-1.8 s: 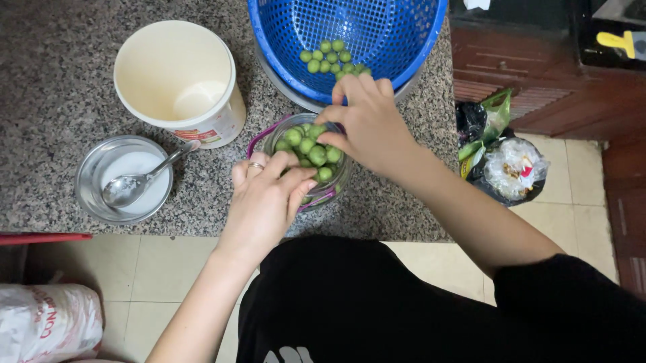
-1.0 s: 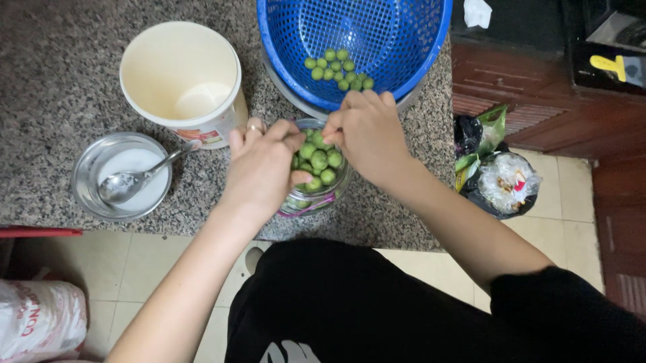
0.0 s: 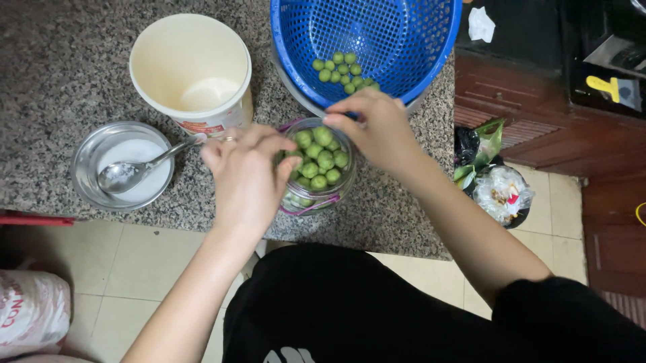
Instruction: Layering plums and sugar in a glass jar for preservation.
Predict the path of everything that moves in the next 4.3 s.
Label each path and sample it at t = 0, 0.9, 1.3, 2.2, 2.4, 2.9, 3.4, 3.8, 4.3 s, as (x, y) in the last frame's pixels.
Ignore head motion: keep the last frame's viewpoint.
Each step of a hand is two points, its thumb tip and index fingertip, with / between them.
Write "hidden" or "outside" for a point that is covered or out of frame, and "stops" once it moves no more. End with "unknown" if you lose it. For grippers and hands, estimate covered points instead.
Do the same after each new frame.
small steel bowl: (123, 166) (132, 160) (113, 165) (278, 124) (304, 114) (325, 104) (336, 117) stops
large metal spoon: (148, 166) (154, 163) (140, 164) (351, 173) (402, 168) (424, 169) (434, 173) (423, 182) (424, 186)
left hand: (301, 158)/(295, 154) (114, 192)/(125, 201) (97, 202)/(102, 202) (224, 164)/(232, 140) (247, 149)/(252, 124) (259, 127)/(265, 99) (270, 130)/(279, 103) (272, 136)/(274, 104) (272, 136)/(266, 96)
right hand: (323, 122)/(331, 123) (342, 166)/(345, 166) (349, 191)/(349, 184) (418, 184)/(403, 158) (438, 197)/(431, 172) (437, 209)/(430, 186) (445, 214)/(437, 194) (434, 226)/(424, 210) (435, 229)/(424, 213)

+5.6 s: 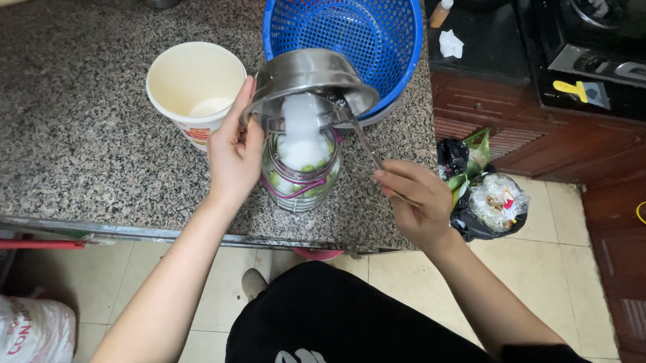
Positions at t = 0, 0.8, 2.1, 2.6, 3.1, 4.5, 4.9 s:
small steel bowl: (311, 89) (245, 67) (165, 171) (150, 292) outside outside outside
large metal spoon: (361, 136) (352, 148) (278, 161) (180, 315) outside outside outside
left hand: (253, 119)/(249, 76) (222, 122)/(209, 93) (146, 220)/(147, 214) (135, 342)/(143, 330) outside outside outside
right hand: (382, 184)/(373, 172) (402, 173)/(384, 167) (352, 170)/(341, 163) (257, 307)/(241, 299) outside outside outside

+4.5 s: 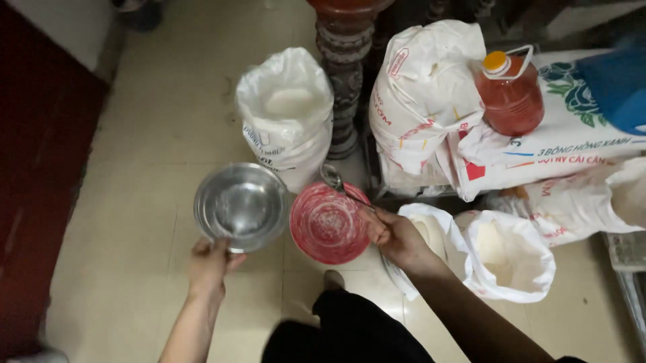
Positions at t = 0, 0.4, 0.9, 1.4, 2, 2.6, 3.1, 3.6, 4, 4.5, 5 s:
small steel bowl: (241, 207) (274, 119) (322, 150) (324, 200) (334, 157) (326, 138) (331, 151) (436, 263) outside outside outside
large metal spoon: (349, 195) (359, 170) (378, 189) (383, 202) (384, 183) (379, 174) (379, 206) outside outside outside outside
left hand: (227, 239)/(228, 233) (262, 128)/(262, 125) (319, 154)/(324, 142) (321, 184)/(325, 186) (312, 154)/(316, 153) (304, 146)/(305, 142) (303, 151)/(310, 149) (403, 243)/(416, 239) (525, 342)/(533, 342) outside outside
right hand: (382, 212)/(372, 211) (374, 190)/(372, 187) (380, 211)/(376, 208) (374, 221)/(374, 217) (373, 203)/(376, 200) (369, 196)/(372, 193) (364, 245)/(365, 234) outside outside outside outside

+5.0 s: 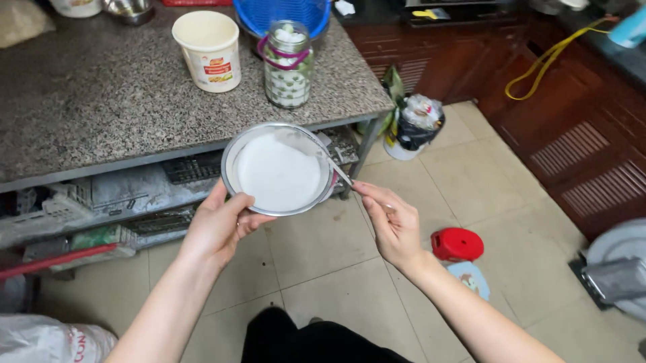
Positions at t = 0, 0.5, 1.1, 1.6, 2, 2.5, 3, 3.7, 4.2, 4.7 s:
small steel bowl: (278, 168) (264, 83) (258, 44) (254, 53) (251, 55) (252, 53) (253, 55) (251, 53) (258, 29) (257, 35)
large metal spoon: (331, 163) (289, 74) (297, 17) (316, 3) (313, 2) (312, 5) (317, 28) (306, 25) (282, 8) (278, 30)
left hand: (248, 200)/(229, 173) (243, 100)/(227, 91) (242, 57)/(228, 52) (239, 66)/(231, 60) (235, 69)/(231, 64) (235, 66)/(230, 62) (236, 68)/(232, 62) (233, 66)/(228, 59) (240, 39)/(226, 36) (240, 43)/(224, 44)
right hand: (364, 197)/(354, 186) (336, 70)/(325, 72) (339, 7)/(329, 9) outside/(338, 2) (334, 14)/(328, 7) (332, 25)/(328, 15) (333, 58)/(331, 45) (316, 57)/(314, 49) (313, 33)/(305, 28) (321, 23)/(307, 28)

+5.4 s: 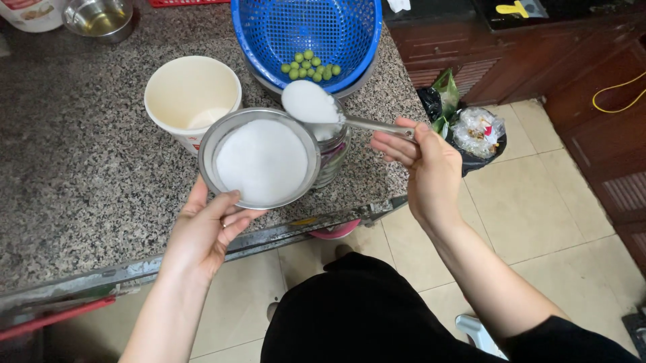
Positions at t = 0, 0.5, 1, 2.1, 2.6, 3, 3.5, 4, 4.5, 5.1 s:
small steel bowl: (259, 158) (250, 165) (239, 166) (236, 170) (236, 174) (236, 176) (243, 176) (250, 177) (247, 171) (249, 171)
large metal spoon: (348, 120) (361, 122) (358, 126) (359, 123) (356, 117) (357, 115) (349, 133) (365, 134) (362, 136) (378, 129)
left hand: (233, 193)/(211, 171) (221, 201)/(200, 178) (212, 205)/(192, 180) (206, 213)/(200, 182) (206, 217)/(201, 187) (206, 218)/(202, 191) (213, 219)/(209, 192) (220, 221)/(214, 187) (217, 215)/(208, 179) (220, 216)/(208, 178)
right hand: (425, 128)/(399, 119) (413, 132)/(392, 124) (409, 135)/(388, 126) (396, 142)/(384, 131) (383, 148)/(374, 133) (376, 164)/(371, 148) (371, 176)/(366, 160) (376, 180)/(373, 164) (393, 177)/(385, 163) (414, 157)/(408, 149)

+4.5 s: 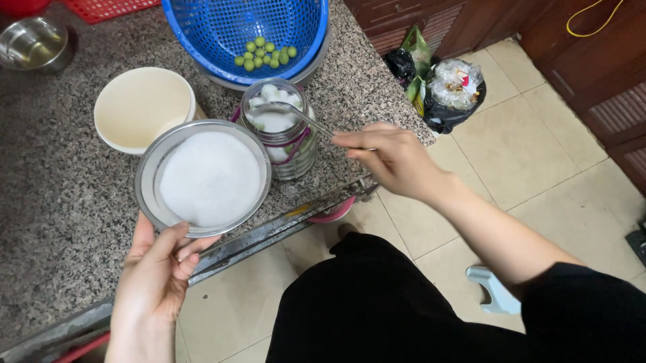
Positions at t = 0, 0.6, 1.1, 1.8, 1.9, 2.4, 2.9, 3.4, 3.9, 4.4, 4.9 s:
small steel bowl: (204, 178) (205, 178) (220, 173) (243, 197) (243, 196) (235, 195) (230, 213) (233, 226) (242, 224) (245, 217) (240, 220)
large metal spoon: (308, 120) (322, 109) (278, 104) (277, 171) (277, 163) (310, 81) (311, 72) (308, 63) (317, 60) (330, 62) (321, 69)
left hand: (180, 231)/(165, 195) (182, 230)/(165, 194) (217, 231)/(181, 198) (256, 255)/(209, 229) (255, 253)/(210, 228) (244, 242)/(198, 238) (243, 267)/(211, 252) (249, 283)/(211, 265) (258, 280)/(218, 262) (261, 273)/(219, 252) (255, 278)/(216, 257)
right hand: (349, 155)/(338, 143) (365, 131)/(358, 124) (355, 84)/(336, 85) (325, 94)/(306, 119) (327, 88)/(307, 111) (374, 20)/(351, 37) (365, 15)/(343, 33) (362, 10)/(341, 27) (373, 40)/(355, 45) (379, 46)/(363, 52) (353, 19)/(342, 32)

